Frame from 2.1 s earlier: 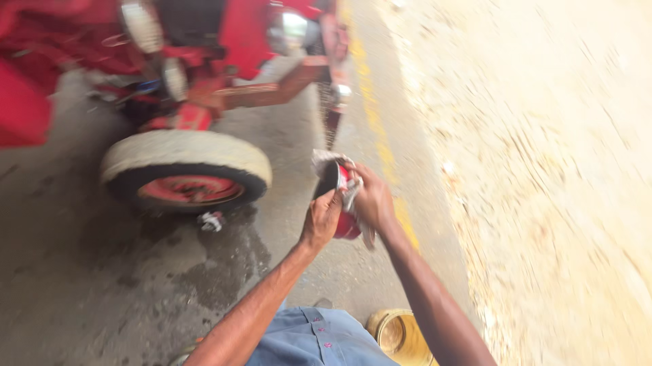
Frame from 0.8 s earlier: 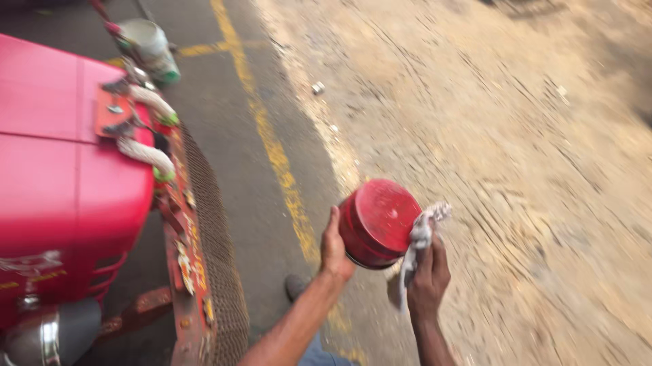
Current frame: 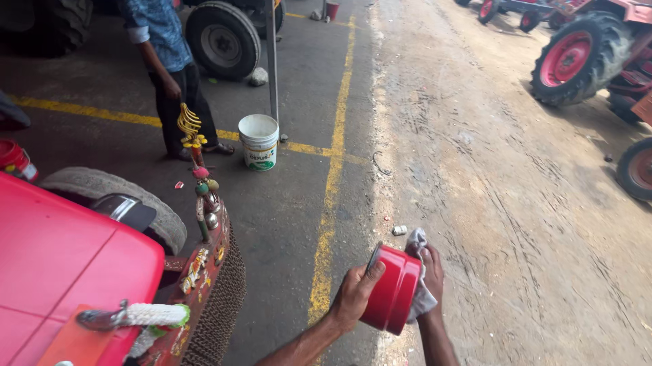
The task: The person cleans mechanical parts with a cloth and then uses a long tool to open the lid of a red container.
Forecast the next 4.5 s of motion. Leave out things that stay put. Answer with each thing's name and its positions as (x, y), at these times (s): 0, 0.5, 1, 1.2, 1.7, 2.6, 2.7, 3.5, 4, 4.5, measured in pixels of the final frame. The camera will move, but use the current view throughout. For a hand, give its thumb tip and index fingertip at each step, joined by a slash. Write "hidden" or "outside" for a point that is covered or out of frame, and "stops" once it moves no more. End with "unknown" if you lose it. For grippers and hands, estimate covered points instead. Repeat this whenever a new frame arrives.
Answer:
red metal filter bowl: (390, 289) (318, 180) (253, 102) (222, 80) (137, 58) (33, 53) (19, 56) outside outside outside
dirty white cleaning cloth: (420, 277) (318, 172) (261, 102) (243, 80) (169, 78) (25, 48) outside outside outside hidden
left hand: (378, 261)/(388, 277) (305, 159)/(312, 180) (246, 90)/(248, 109) (200, 73)/(207, 78) (153, 59)/(152, 66) outside/(17, 55) outside outside outside outside
right hand: (426, 251)/(419, 240) (303, 146)/(298, 145) (248, 95)/(242, 99) (225, 80)/(216, 81) (158, 74)/(151, 74) outside/(3, 44) outside outside outside outside

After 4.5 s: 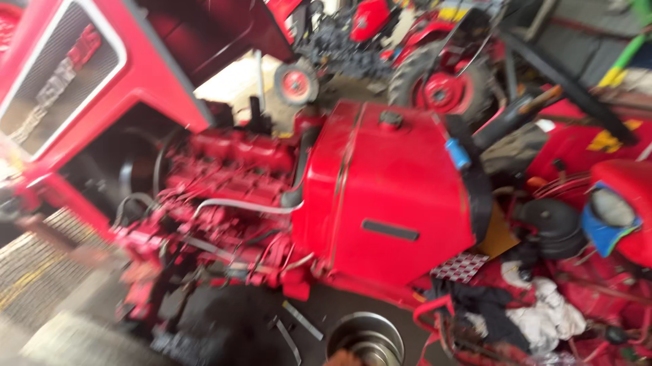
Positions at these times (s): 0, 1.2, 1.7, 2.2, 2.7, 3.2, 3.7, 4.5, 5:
red metal filter bowl: (365, 344) outside outside (251, 349) (211, 353) (212, 358) (219, 342) (207, 337) (206, 319)
left hand: outside outside outside/(249, 353) (241, 349)/(224, 323) (197, 352)/(181, 330) (198, 350)/(190, 341) (212, 354)/(214, 341) (198, 343)/(170, 311) (210, 320)/(180, 284)
right hand: (388, 337)/(375, 337) outside outside outside/(246, 358) (223, 357)/(214, 351) (196, 350)/(189, 345) (222, 319)/(216, 316) (213, 325)/(209, 316) (222, 308)/(210, 299)

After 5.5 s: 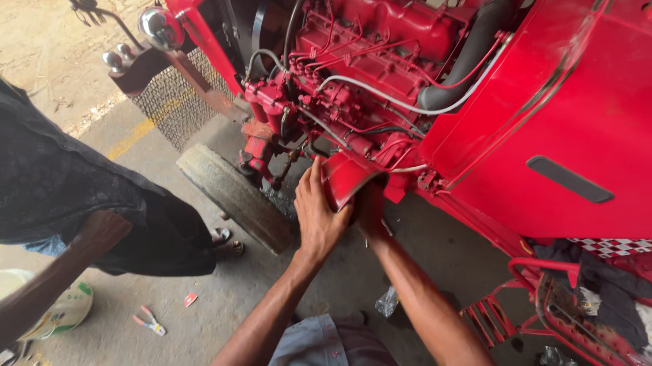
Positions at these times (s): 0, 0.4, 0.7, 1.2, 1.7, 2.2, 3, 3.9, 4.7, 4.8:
red metal filter bowl: (352, 181) (348, 172) (350, 164) (351, 154) (357, 155) (351, 161) (314, 172) (354, 202) (354, 225) (361, 232)
dirty white cleaning cloth: hidden hidden hidden hidden hidden (344, 221) (394, 230) (359, 199) (378, 232) (385, 231)
left hand: (350, 201)/(316, 156) (348, 195)/(307, 153) (354, 184)/(320, 142) (352, 176)/(312, 133) (359, 182)/(337, 130) (343, 180)/(329, 136) (287, 166)/(272, 146) (331, 185)/(325, 168) (338, 205)/(329, 192) (345, 210)/(337, 198)
right hand: (345, 181)/(352, 163) (345, 172)/(346, 161) (366, 159)/(341, 153) (342, 158)/(347, 149) (377, 151)/(349, 144) (349, 188)/(340, 184) (389, 206)/(388, 197) (346, 220)/(349, 218) (390, 224)/(386, 218) (396, 220)/(394, 214)

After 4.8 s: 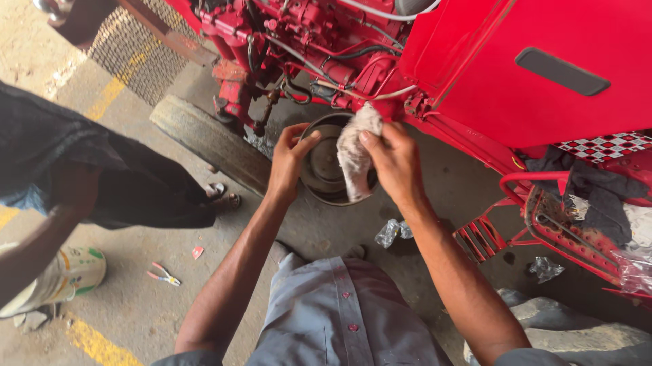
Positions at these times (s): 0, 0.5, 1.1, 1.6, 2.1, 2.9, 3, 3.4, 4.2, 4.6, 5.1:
red metal filter bowl: (336, 159) (367, 184) (369, 158) (386, 141) (396, 115) (406, 117) (406, 108) (398, 110) (376, 96) (402, 103) (367, 101)
dirty white cleaning cloth: (357, 150) (368, 156) hidden hidden hidden hidden hidden hidden (374, 164) (447, 100) (387, 132)
left hand: (315, 136)/(308, 127) (351, 155)/(347, 145) (368, 147)/(343, 123) (382, 172)/(347, 121) (392, 149)/(344, 97) (393, 156)/(361, 92) (395, 146)/(367, 83) (386, 148)/(356, 86) (360, 108)/(319, 56) (383, 136)/(374, 70) (339, 115)/(307, 72)
right hand: (366, 136)/(365, 131) (353, 193)/(347, 185) (354, 146)/(357, 140) (376, 132)/(360, 119) (359, 129)/(356, 109) (394, 88)/(374, 76) (393, 82)/(374, 70) (390, 68)/(369, 55) (386, 157)/(373, 157) (425, 104)/(440, 85) (383, 126)/(387, 115)

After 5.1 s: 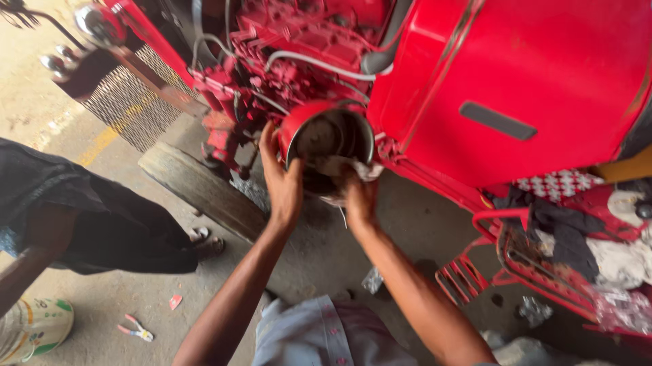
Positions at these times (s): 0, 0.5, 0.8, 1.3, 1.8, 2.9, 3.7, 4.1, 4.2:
red metal filter bowl: (326, 145) (313, 133) (323, 124) (336, 138) (327, 215) (281, 124) (305, 108) (298, 104) (303, 111)
dirty white cleaning cloth: (351, 173) (371, 131) (343, 158) (354, 178) (366, 199) (346, 145) (311, 167) (305, 197) (319, 180)
left hand: (302, 158)/(273, 122) (306, 128)/(279, 94) (294, 129)/(264, 98) (317, 153)/(284, 119) (337, 211)/(329, 176) (286, 136)/(280, 109) (292, 104)/(290, 86) (282, 95)/(294, 92) (289, 100)/(300, 98)
right hand: (348, 168)/(351, 158) (345, 133)/(346, 122) (345, 158)/(348, 148) (361, 176)/(372, 164) (359, 209)/(359, 194) (332, 143)/(346, 131) (313, 166)/(321, 159) (293, 203)/(310, 186) (304, 189)/(321, 171)

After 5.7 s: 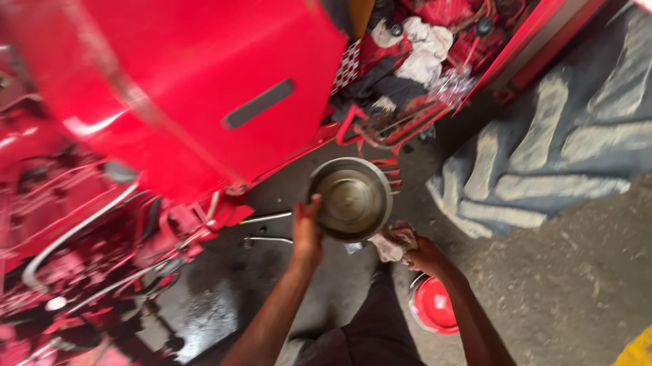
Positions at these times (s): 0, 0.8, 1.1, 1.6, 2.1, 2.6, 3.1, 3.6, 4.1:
red metal filter bowl: (349, 199) (390, 88) (389, 88) (389, 88) (389, 88) (389, 88) (390, 88) (427, 126) (412, 249)
dirty white cleaning cloth: (392, 242) (438, 184) (431, 148) (374, 161) (399, 133) (405, 185) (362, 233) (376, 226) (403, 296)
long metal wrench: (407, 120) (407, 120) (407, 120) (405, 120) (400, 134) (467, 123) (425, 162) (462, 150) hidden
left hand: (313, 198)/(314, 194) (386, 115)/(381, 116) (407, 142)/(405, 142) (364, 142)/(374, 146) (400, 135)/(393, 131) (399, 192)/(395, 182) (358, 228)/(359, 230) (368, 220)/(369, 219) (395, 275)/(396, 280)
right hand: (404, 258)/(394, 238) (447, 190)/(441, 183) (435, 157)/(429, 154) (384, 132)/(381, 122) (420, 117)/(417, 110) (504, 52)/(505, 53) (402, 100)/(404, 107) (454, 139)/(452, 134) (438, 268)/(445, 248)

